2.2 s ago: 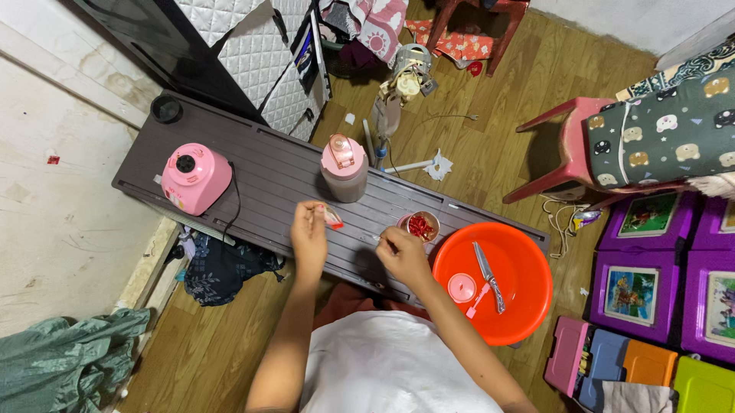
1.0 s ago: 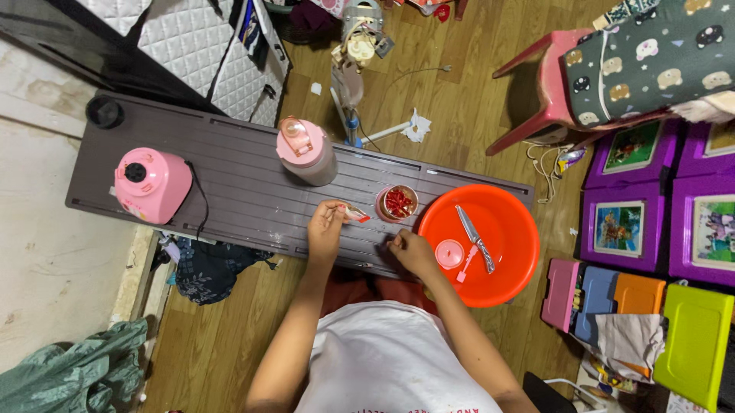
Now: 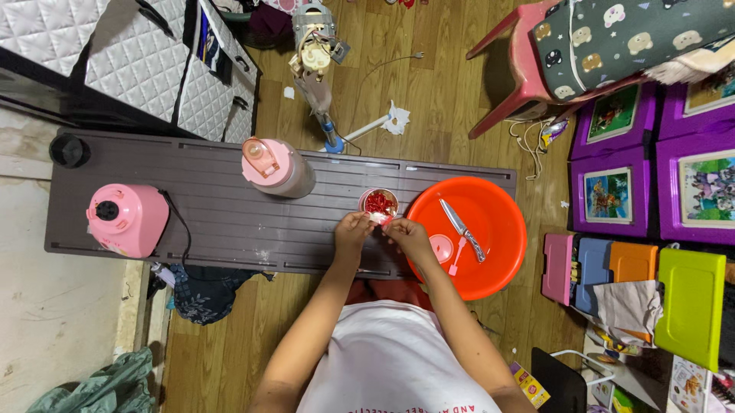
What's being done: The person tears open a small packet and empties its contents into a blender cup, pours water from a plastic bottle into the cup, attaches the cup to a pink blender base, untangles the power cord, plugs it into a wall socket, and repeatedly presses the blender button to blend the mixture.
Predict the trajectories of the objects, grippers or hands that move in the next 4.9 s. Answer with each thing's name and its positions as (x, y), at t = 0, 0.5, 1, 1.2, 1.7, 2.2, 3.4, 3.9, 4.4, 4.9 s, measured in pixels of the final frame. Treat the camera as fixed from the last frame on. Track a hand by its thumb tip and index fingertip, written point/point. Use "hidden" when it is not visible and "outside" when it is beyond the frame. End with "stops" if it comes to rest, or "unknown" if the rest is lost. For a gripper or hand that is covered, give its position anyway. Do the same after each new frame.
small red and white packet: (380, 219) (388, 211) (387, 209) (386, 208) (386, 207) (384, 205) (382, 197) stops
left hand: (366, 215)/(367, 215) (375, 214)/(378, 221) (381, 218)/(385, 224) (380, 214)/(382, 216) (382, 216)/(380, 220) (380, 212)/(376, 217) (373, 201)/(372, 188) (373, 197)/(371, 195) stops
right hand: (385, 228)/(384, 229) (397, 220)/(395, 222) (398, 214)/(396, 216) (396, 216)/(393, 217) (394, 213)/(393, 215) (391, 210)/(391, 213) (392, 199)/(391, 199) stops

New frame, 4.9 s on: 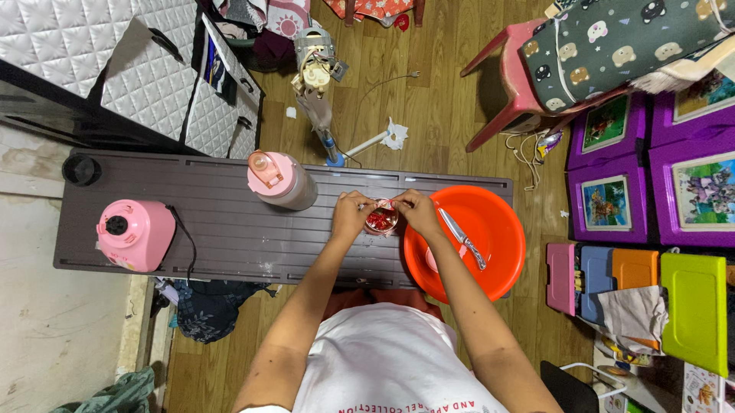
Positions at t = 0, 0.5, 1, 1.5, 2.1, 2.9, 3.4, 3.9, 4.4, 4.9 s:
small red and white packet: (385, 204) (339, 209) (326, 226) (326, 226) (326, 226) (326, 226) (326, 226) hidden hidden hidden
plastic water bottle with pink flip cap: (281, 180) (281, 180) (281, 180) (281, 180) (281, 180) (281, 180) (281, 180) (282, 165) (286, 157) (264, 176)
left hand: (375, 207)/(372, 204) (330, 214)/(331, 214) (328, 252)/(322, 252) (414, 259)/(411, 260) (420, 248)/(420, 245) (308, 251)/(288, 243) (275, 224)/(265, 220) (305, 195)/(256, 143) (313, 182)/(282, 139) (302, 209)/(276, 161)
right hand: (394, 204)/(394, 202) (437, 205)/(431, 203) (463, 258)/(460, 254) (440, 273)/(446, 269) (451, 268)/(450, 267) (371, 276)/(366, 259) (315, 249)/(325, 247) (293, 212)/(328, 175) (287, 190)/(318, 161) (298, 136)/(309, 116)

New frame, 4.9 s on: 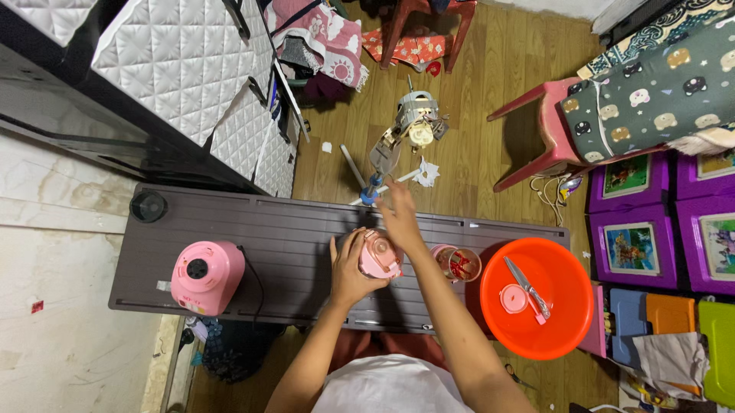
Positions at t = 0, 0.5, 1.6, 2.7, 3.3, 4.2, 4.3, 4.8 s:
plastic water bottle with pink flip cap: (372, 255) (368, 262) (426, 320) (587, 305) (569, 275) (564, 275) (565, 274) (565, 265)
left hand: (388, 279)/(365, 231) (395, 287)/(378, 243) (434, 328)/(392, 281) (426, 274)/(425, 257) (398, 237)/(410, 233) (451, 280)/(456, 257) (449, 277)/(453, 256) (440, 268)/(445, 251)
right hand: (380, 202)/(389, 183) (389, 239)/(410, 208) (398, 345)/(442, 303) (564, 324)/(576, 269) (547, 290)/(542, 242) (542, 294)/(537, 240) (546, 293)/(535, 240) (544, 283)/(526, 235)

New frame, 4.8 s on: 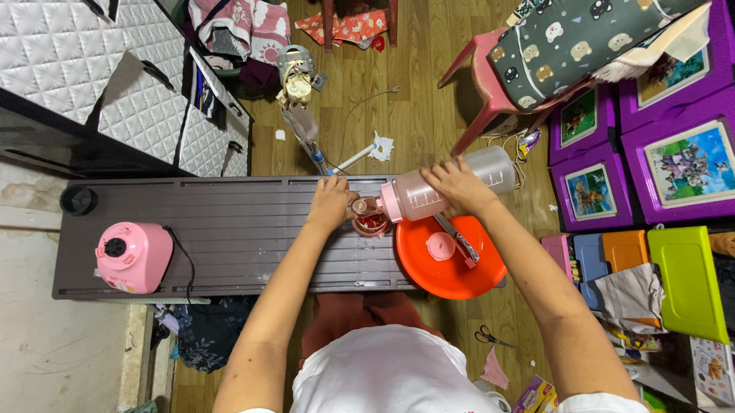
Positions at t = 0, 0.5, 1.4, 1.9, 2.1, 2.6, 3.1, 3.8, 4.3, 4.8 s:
plastic water bottle with pink flip cap: (446, 187) (446, 175) (450, 191) (444, 202) (440, 206) (389, 207) (300, 190) (296, 192) (289, 197) (289, 197)
left hand: (354, 215)/(357, 198) (355, 216)/(356, 199) (356, 215)/(361, 196) (364, 214)/(369, 193) (367, 212)/(373, 190) (347, 201)/(353, 165) (306, 219)/(277, 163) (301, 220)/(284, 172) (330, 227)/(312, 189) (421, 262)/(423, 250)
right hand: (450, 215)/(424, 169) (451, 205)/(417, 164) (451, 220)/(431, 170) (446, 231)/(438, 175) (445, 235)/(441, 180) (406, 250)/(418, 185) (318, 229)/(329, 172) (298, 220)/(313, 180) (371, 257)/(384, 234) (457, 265)/(459, 262)

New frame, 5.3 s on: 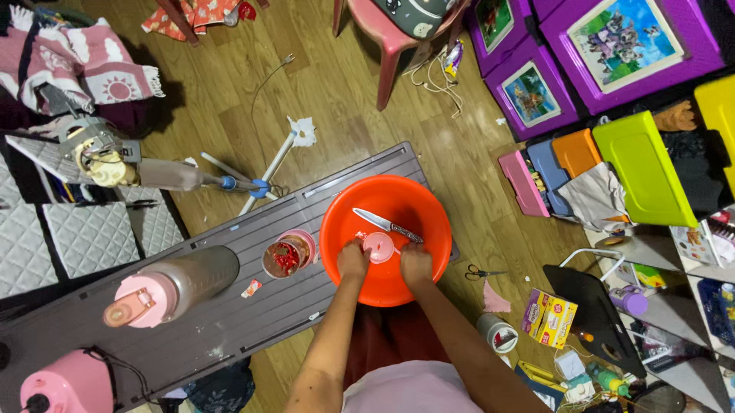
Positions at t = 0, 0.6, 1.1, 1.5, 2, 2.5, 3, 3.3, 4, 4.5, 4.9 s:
round pink blender lid: (378, 247) (381, 255) (379, 261) (378, 261) (368, 247) (361, 250) (344, 247) (324, 253) (277, 259) (287, 252) (283, 250)
small pink stirring stick: (397, 250) (411, 248) (403, 246) (401, 252) (392, 242) (368, 251) (347, 256) (336, 277) hidden hidden hidden
left hand: (369, 251)/(360, 245) (376, 253)/(368, 248) (375, 278)/(376, 253) (380, 281)/(375, 244) (378, 268)/(359, 220) (372, 271)/(350, 212) (362, 266)/(327, 206) (343, 268)/(305, 213) (301, 273)/(252, 236) (308, 275)/(271, 242) (314, 267)/(278, 232)
right hand: (406, 254)/(407, 251) (423, 260)/(427, 255) (415, 258)/(420, 255) (414, 264)/(419, 262) (409, 246)/(409, 241) (378, 247)/(379, 238) (358, 251)/(356, 240) (333, 275)/(312, 229) (290, 275)/(278, 239) (304, 263)/(277, 234) (299, 265)/(276, 226)

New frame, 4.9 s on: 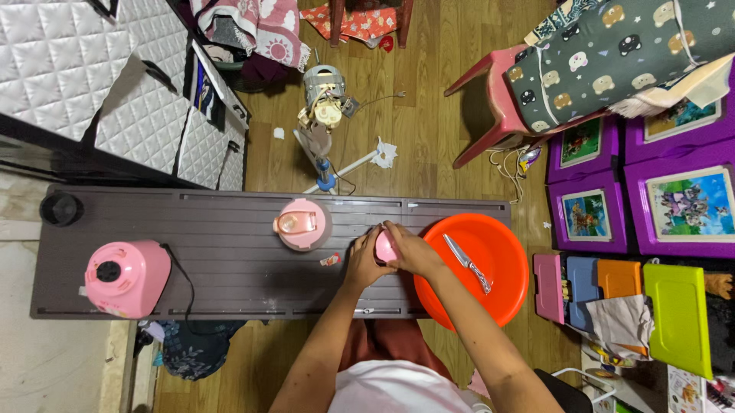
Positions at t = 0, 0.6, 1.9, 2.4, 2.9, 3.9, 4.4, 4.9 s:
clear blender cup with pink bottom: (382, 249) (394, 263) (320, 302) (271, 346) (187, 322) (157, 261) (101, 279) (91, 284)
round pink blender lid: (387, 245) (397, 248) (319, 286) (229, 349) (160, 314) (155, 249) (92, 269) (76, 277)
small pink stirring stick: hidden (400, 239) (330, 267) (203, 343) (152, 300) (159, 241) (89, 260) (70, 271)
left hand: (394, 272)/(378, 227) (404, 270)/(392, 234) (350, 307)/(311, 253) (280, 359)/(207, 319) (196, 343)/(117, 311) (151, 311)/(93, 279) (154, 302)/(93, 284) (156, 301)/(94, 284)
right hand: (389, 265)/(387, 222) (393, 271)/(390, 228) (338, 318)/(293, 247) (303, 381)/(240, 321) (179, 353)/(145, 293) (143, 283)/(151, 249) (86, 299)/(94, 256) (73, 307)/(80, 261)

